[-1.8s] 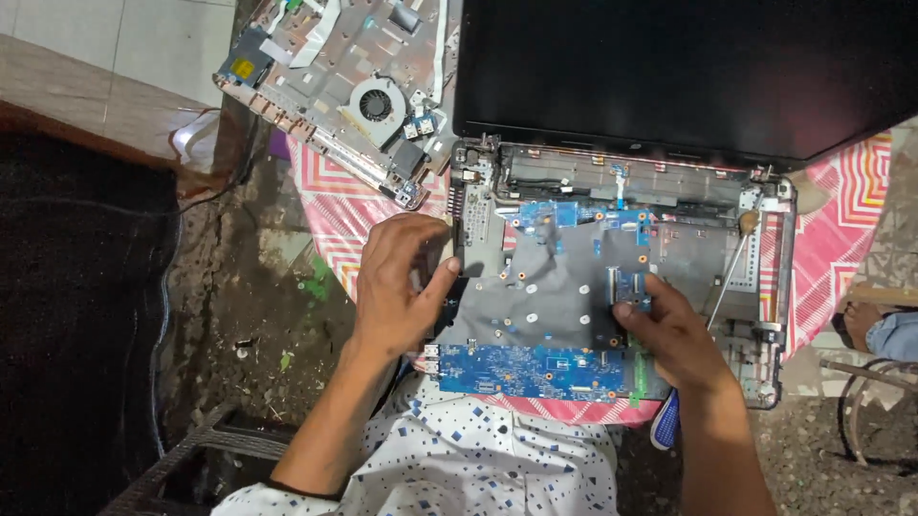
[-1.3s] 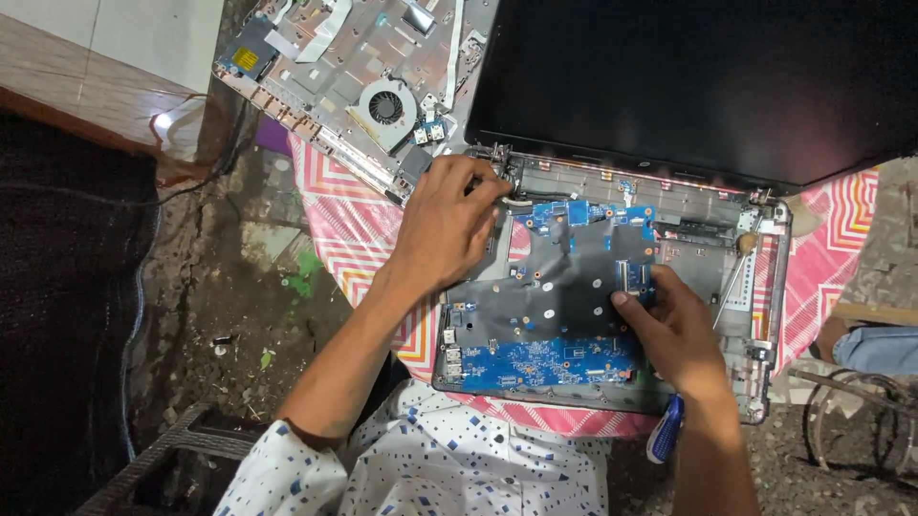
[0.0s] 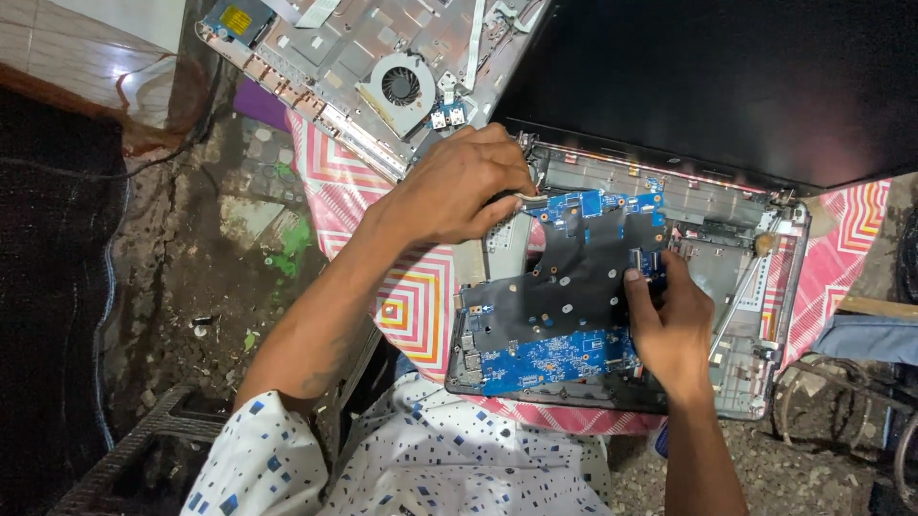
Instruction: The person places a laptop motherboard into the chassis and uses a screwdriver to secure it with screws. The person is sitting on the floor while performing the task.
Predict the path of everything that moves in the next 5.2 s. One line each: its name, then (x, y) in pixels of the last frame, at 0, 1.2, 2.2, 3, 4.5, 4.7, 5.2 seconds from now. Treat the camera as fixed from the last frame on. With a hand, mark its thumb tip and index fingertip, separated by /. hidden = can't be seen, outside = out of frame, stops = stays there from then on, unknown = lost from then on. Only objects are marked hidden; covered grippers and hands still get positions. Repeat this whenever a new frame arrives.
blue laptop motherboard: (565, 294) (563, 294) (579, 289) (659, 265) (577, 322) (580, 314) (568, 308)
left hand: (521, 198)/(520, 200) (522, 202)/(516, 198) (482, 265)/(482, 223) (543, 304)/(532, 252) (536, 318)/(513, 261) (541, 330)/(531, 249) (515, 318)/(522, 257)
right hand: (636, 272)/(645, 257) (633, 273)/(641, 259) (692, 268)/(667, 293) (793, 301)/(768, 328) (691, 340)/(674, 352) (684, 345)/(674, 352) (685, 349)/(661, 337)

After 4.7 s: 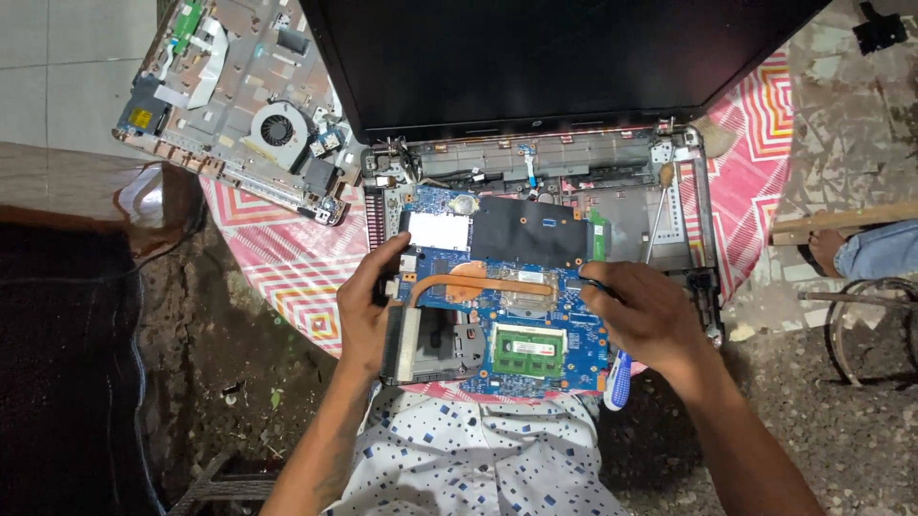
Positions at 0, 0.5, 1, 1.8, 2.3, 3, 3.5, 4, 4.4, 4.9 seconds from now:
left hand: (413, 302)/(406, 236) (403, 299)/(409, 246) (368, 288)/(407, 266) (482, 215)/(477, 189) (521, 168)/(519, 161) (327, 265)/(315, 251) (332, 264)/(327, 267) (338, 263)/(330, 265) (366, 293)/(360, 278) (384, 282)/(367, 265)
right hand: (598, 291)/(584, 299) (603, 295)/(572, 288) (607, 289)/(599, 283) (712, 282)/(723, 275) (701, 282)/(717, 275) (703, 275)/(717, 270) (708, 284)/(718, 276) (714, 282)/(724, 271) (712, 277)/(717, 275) (725, 293)/(724, 297)

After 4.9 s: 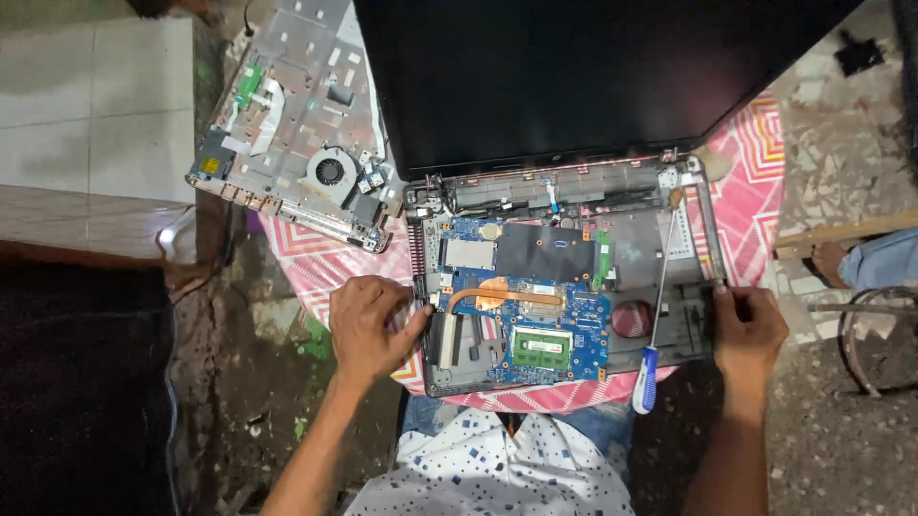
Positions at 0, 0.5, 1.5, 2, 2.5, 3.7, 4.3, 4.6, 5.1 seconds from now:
blue laptop motherboard: (522, 300) (522, 300) (522, 300) (522, 300) (522, 300) (510, 303) (516, 312) (496, 291) (497, 284)
long screwdriver with blue and white handle: (650, 360) (650, 360) (649, 374) (685, 351) (663, 337) (653, 333) stops
left hand: (427, 312)/(408, 298) (416, 313)/(399, 307) (462, 324)/(450, 301) (449, 313)/(450, 295) (448, 315)/(450, 298) (517, 271)/(499, 230) (529, 256)/(488, 240) (475, 224)/(441, 229) (483, 222)/(452, 225)
right hand: (725, 292)/(725, 296) (708, 306)/(734, 314) (639, 389)/(650, 361) (681, 357)/(704, 337) (656, 343)/(666, 321) (651, 340)/(658, 318) stops

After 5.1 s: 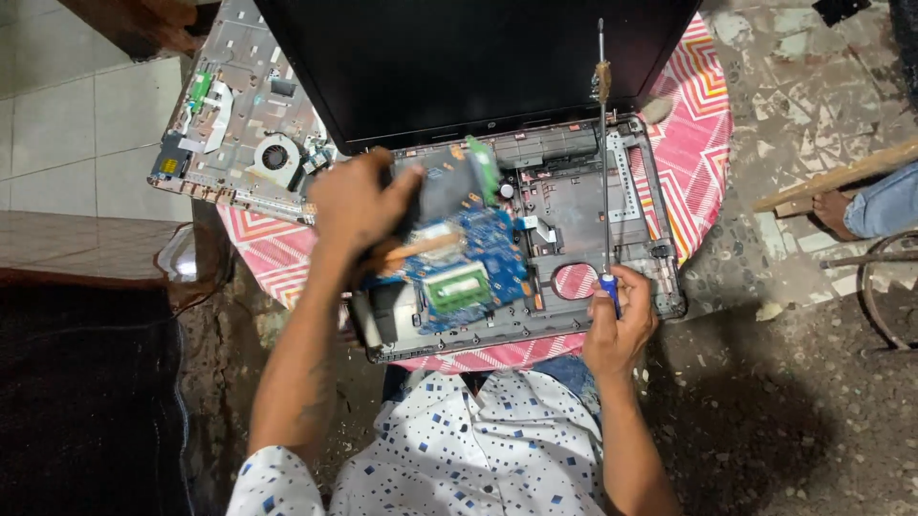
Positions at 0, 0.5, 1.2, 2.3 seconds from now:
blue laptop motherboard: (438, 236) (454, 251) (449, 258) (449, 258)
long screwdriver with blue and white handle: (608, 285) (605, 287) (596, 301) (364, 112)
left hand: (416, 172)/(391, 181) (452, 195)/(430, 185) (395, 195)/(403, 160) (424, 246)/(429, 222)
right hand: (605, 293)/(610, 272) (601, 295)/(606, 273) (591, 318)/(592, 290) (336, 81)/(388, 57)

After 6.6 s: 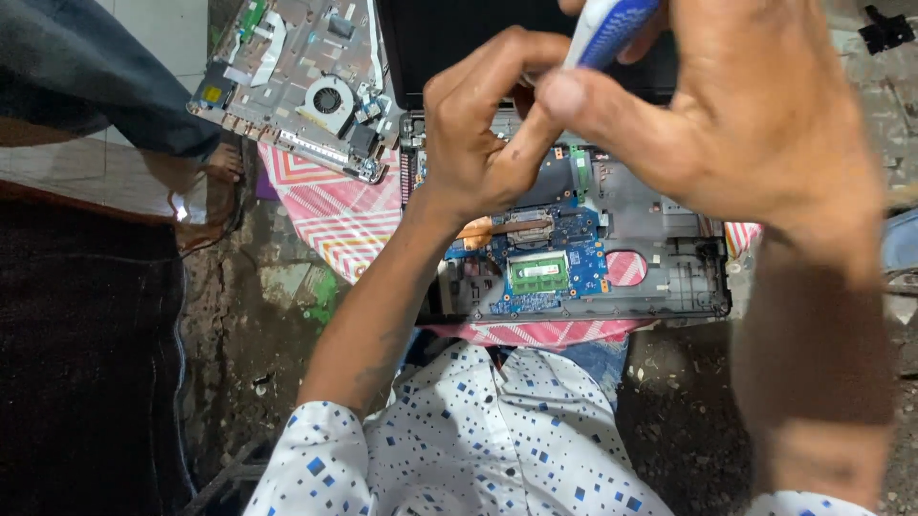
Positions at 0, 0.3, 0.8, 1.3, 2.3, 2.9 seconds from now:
long screwdriver with blue and white handle: (588, 54) (544, 66) (538, 91) (544, 76) (526, 80) (567, 67)
left hand: (567, 89)/(574, 72) (592, 56)/(525, 65) (608, 75)/(520, 63) (592, 83)/outside (610, 48)/(518, 12) (561, 76)/(561, 1)

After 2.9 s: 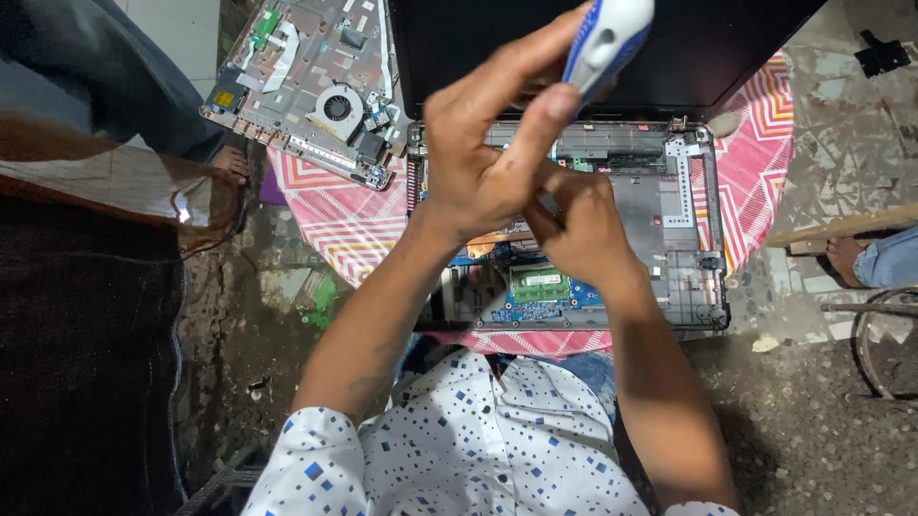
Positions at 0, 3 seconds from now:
left hand: (571, 95)/(573, 25) (507, 214)/(516, 203)

